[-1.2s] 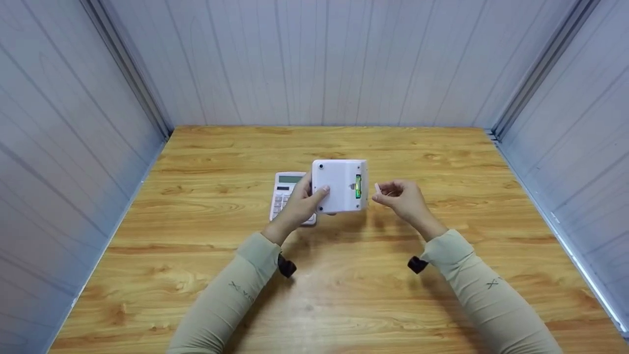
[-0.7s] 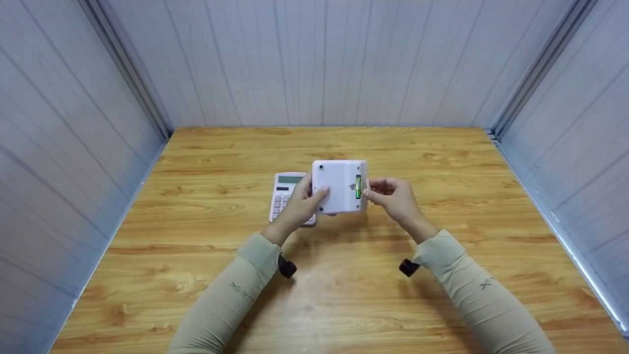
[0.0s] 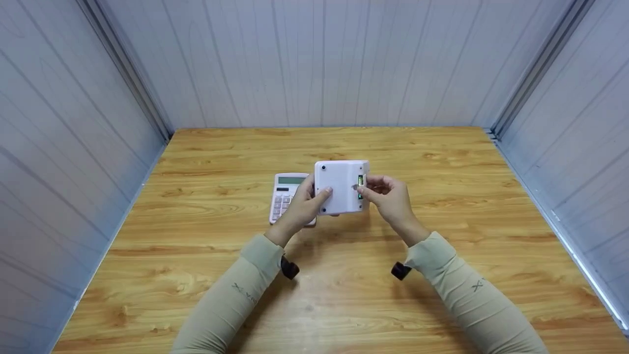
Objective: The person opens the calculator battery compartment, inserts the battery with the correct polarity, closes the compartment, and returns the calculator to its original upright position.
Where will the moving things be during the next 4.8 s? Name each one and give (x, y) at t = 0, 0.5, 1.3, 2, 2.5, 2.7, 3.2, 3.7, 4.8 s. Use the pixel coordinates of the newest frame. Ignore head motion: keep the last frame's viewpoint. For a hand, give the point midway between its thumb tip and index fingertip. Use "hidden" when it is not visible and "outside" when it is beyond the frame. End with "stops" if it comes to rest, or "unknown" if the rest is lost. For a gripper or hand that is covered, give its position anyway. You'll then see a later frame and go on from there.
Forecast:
white and pink calculator: (341, 187) (342, 188) (343, 186) (344, 188) (350, 192) (352, 191) (355, 187) (354, 191) (354, 195)
left hand: (328, 178) (330, 179) (329, 178) (329, 180) (338, 190) (338, 190) (344, 196) (349, 200) (333, 206)
right hand: (356, 183) (357, 184) (362, 179) (360, 182) (360, 189) (361, 188) (360, 186) (367, 186) (372, 188)

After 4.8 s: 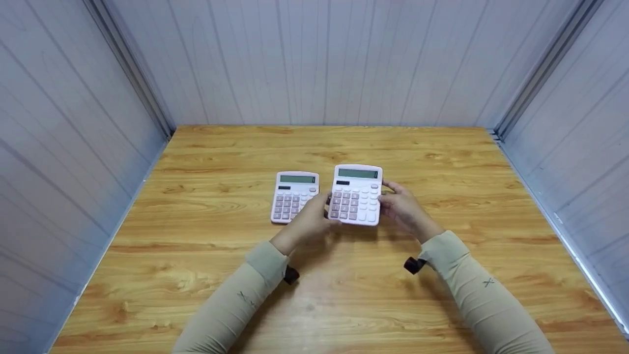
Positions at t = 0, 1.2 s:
left hand: (335, 205) (333, 220)

